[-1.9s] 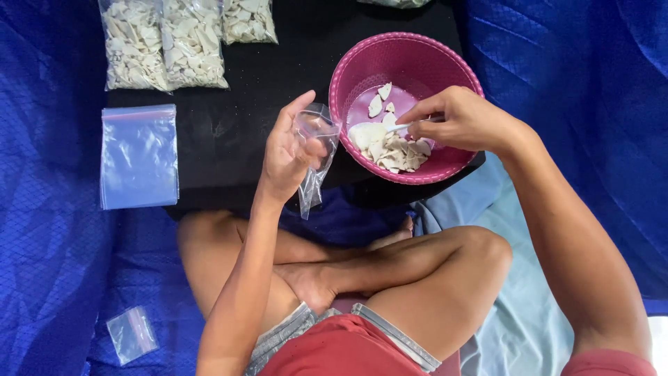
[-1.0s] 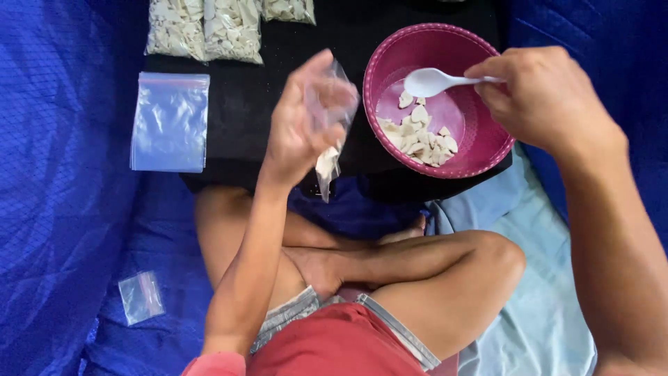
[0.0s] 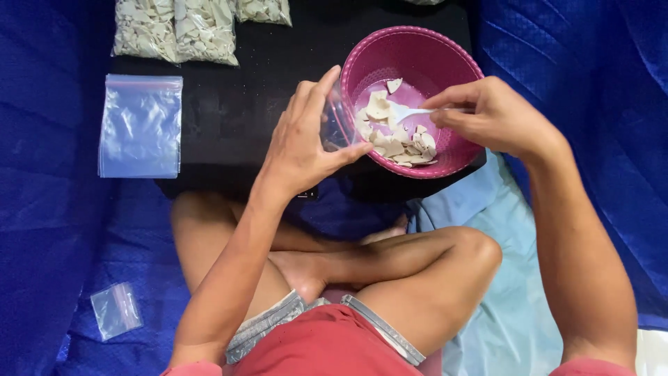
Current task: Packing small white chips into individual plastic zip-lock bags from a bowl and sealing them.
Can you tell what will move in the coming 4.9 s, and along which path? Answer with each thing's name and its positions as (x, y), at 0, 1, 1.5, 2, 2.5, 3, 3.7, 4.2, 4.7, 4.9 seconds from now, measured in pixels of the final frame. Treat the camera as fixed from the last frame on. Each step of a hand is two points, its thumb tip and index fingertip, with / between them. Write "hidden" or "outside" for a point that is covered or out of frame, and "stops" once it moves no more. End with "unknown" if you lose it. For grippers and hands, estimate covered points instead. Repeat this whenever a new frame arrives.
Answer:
white plastic spoon: (411, 111) (403, 66) (431, 76) (443, 120) (423, 108) (429, 116) (423, 110) stops
clear zip-lock bag: (338, 125) (294, 116) (300, 140) (302, 147) (301, 117) (380, 48) (444, 43) (442, 43) (440, 57) (393, 69)
left hand: (369, 149)/(335, 69) (331, 116)/(286, 37) (318, 127)/(301, 52) (317, 132)/(305, 69) (297, 90)/(305, 19) (376, 5)/(414, 3) (403, 61)/(405, 68) (413, 60)/(408, 70) (403, 60)/(406, 49) (384, 52)/(395, 30)
right hand: (437, 120)/(425, 114) (455, 75)/(433, 57) (464, 85)/(452, 71) (484, 125)/(461, 113) (469, 120)/(452, 104) (466, 125)/(456, 114) (449, 60)/(444, 63) (445, 65)/(442, 63) (473, 69)/(501, 30) (432, 102)/(451, 66)

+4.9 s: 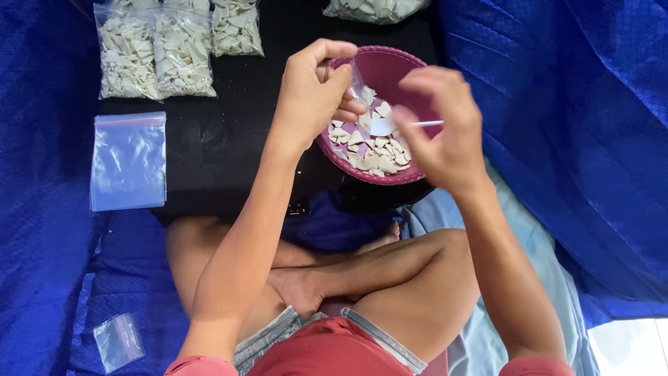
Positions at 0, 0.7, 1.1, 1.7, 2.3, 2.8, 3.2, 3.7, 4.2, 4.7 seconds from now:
clear zip-lock bag: (358, 89) (384, 98) (338, 102) (98, 310) (115, 354) stops
clear zip-lock bag: hidden hidden hidden hidden hidden (117, 147) (128, 159) (161, 185) (199, 164) (217, 206)
left hand: (347, 74)/(356, 53) (314, 39)/(354, 57) (313, 97)/(286, 39) (86, 324)/(54, 323) (90, 283)/(47, 291) (151, 180)/(155, 184) (106, 171)/(104, 181) (100, 183)/(103, 165) (140, 181)/(129, 160) (192, 191)/(167, 158)
right hand: (395, 116)/(408, 82) (427, 82)/(424, 77) (395, 123)/(391, 74) (111, 288)/(74, 260) (118, 276)/(81, 261) (172, 160)/(148, 146) (180, 148)/(167, 130) (222, 143)/(190, 122) (232, 138)/(236, 105) (215, 173)/(209, 132)

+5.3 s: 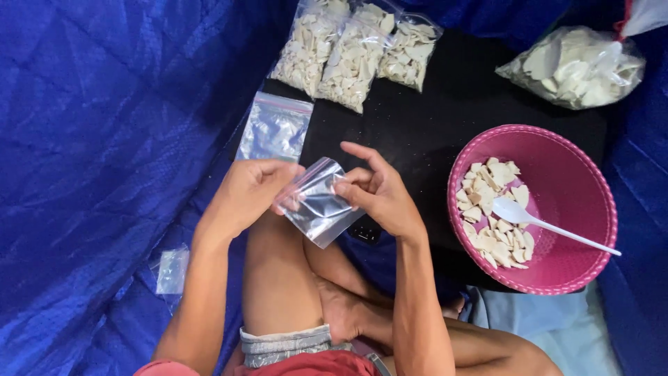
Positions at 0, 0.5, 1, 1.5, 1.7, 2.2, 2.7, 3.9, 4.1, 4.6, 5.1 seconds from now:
clear zip-lock bag: (322, 202) (316, 167) (347, 135) (345, 135) (346, 134) (344, 132) (342, 130) (348, 138) (350, 137) (356, 139) (354, 148)
left hand: (293, 170)/(302, 170) (282, 151)/(287, 125) (364, 154)/(367, 150) (368, 148)/(372, 146) (365, 152)/(371, 148) (373, 159)/(371, 156) (368, 155)/(365, 160) (362, 160)/(354, 178) (364, 163)/(350, 177) (361, 159)/(347, 176) (387, 208)/(361, 211)
right hand: (338, 192)/(345, 143) (355, 169)/(361, 140) (379, 152)/(380, 134) (378, 153)/(377, 138) (375, 156)/(378, 139) (376, 152)/(371, 146) (364, 151)/(368, 145) (365, 167)/(361, 170) (368, 170)/(365, 173) (383, 159)/(371, 161) (363, 204)/(363, 207)

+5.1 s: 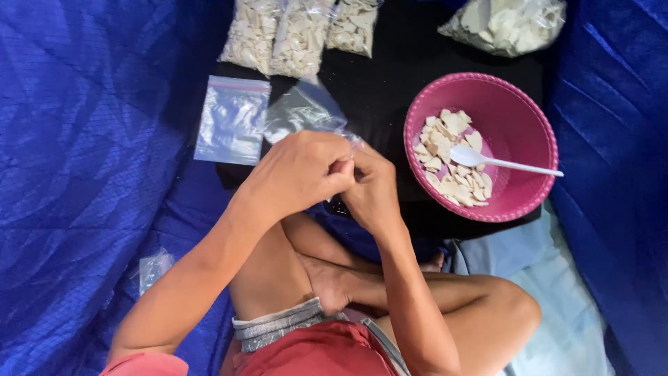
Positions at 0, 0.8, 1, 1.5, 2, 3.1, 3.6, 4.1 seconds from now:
white plastic spoon: (495, 162) (495, 162) (495, 162) (495, 162) (495, 162) (501, 155) (527, 144) (502, 160)
clear zip-lock bag: (308, 113) (379, 275) (377, 277) (385, 285) (399, 278) (389, 157) (387, 147) (388, 151)
left hand: (349, 167)/(324, 173) (352, 265)/(353, 260) (354, 253)/(356, 264) (354, 256)/(347, 229) (356, 242)/(356, 216) (414, 184)/(415, 116) (410, 166)/(407, 108) (407, 173)/(405, 109)
right hand: (327, 169)/(327, 172) (400, 290)/(382, 277) (387, 298)/(383, 281) (401, 310)/(403, 270) (416, 317)/(424, 260) (521, 168)/(523, 171) (564, 147)/(560, 158) (521, 168)/(515, 167)

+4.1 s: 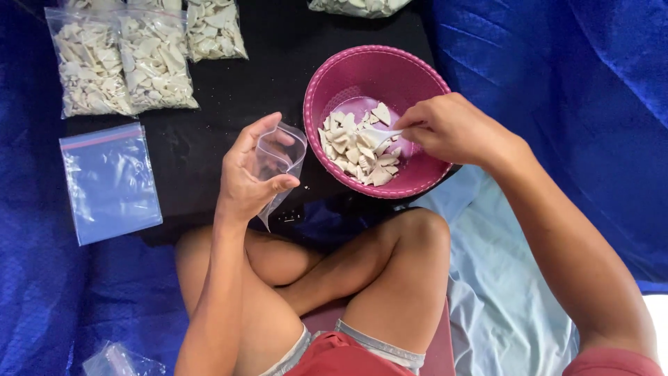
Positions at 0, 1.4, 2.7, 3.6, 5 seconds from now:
white plastic spoon: (386, 135) (363, 133) (265, 61) (318, 50) (361, 121)
clear zip-lock bag: (278, 167) (261, 164) (265, 150) (276, 135) (276, 182)
left hand: (304, 183)/(277, 117) (257, 154)/(248, 99) (307, 160)/(237, 92) (242, 164)/(206, 128) (310, 194)/(267, 127)
right hand: (406, 135)/(403, 134) (383, 134)/(380, 133) (288, 118)/(313, 107) (323, 115)/(348, 93) (393, 122)/(388, 123)

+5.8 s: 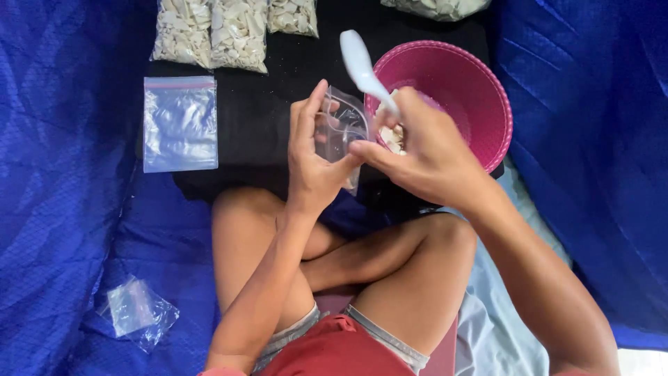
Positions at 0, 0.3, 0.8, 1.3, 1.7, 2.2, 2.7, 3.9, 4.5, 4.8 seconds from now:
white plastic spoon: (371, 81) (399, 59) (405, 71) (412, 74) (385, 80) (431, 110) (402, 206) (364, 203) (377, 198) (362, 193)
clear zip-lock bag: (340, 134) (320, 118) (327, 116) (330, 134) (342, 131) (360, 197) hidden (347, 229) (360, 226) (384, 207)
left hand: (372, 149)/(327, 86) (303, 171)/(293, 135) (311, 166)/(316, 154) (311, 166)/(299, 140) (385, 189)/(311, 98) (355, 195)/(359, 182) (351, 225)/(354, 208) (330, 230)/(328, 231) (336, 221)/(326, 213) (355, 203)/(343, 195)
right hand: (360, 152)/(385, 134) (367, 114)/(397, 111) (379, 119)/(404, 117) (386, 119)/(409, 119) (363, 142)/(385, 129) (421, 158)/(436, 147) (411, 237)/(423, 227) (377, 223)/(390, 222) (398, 213)/(389, 208) (394, 209)/(397, 210)

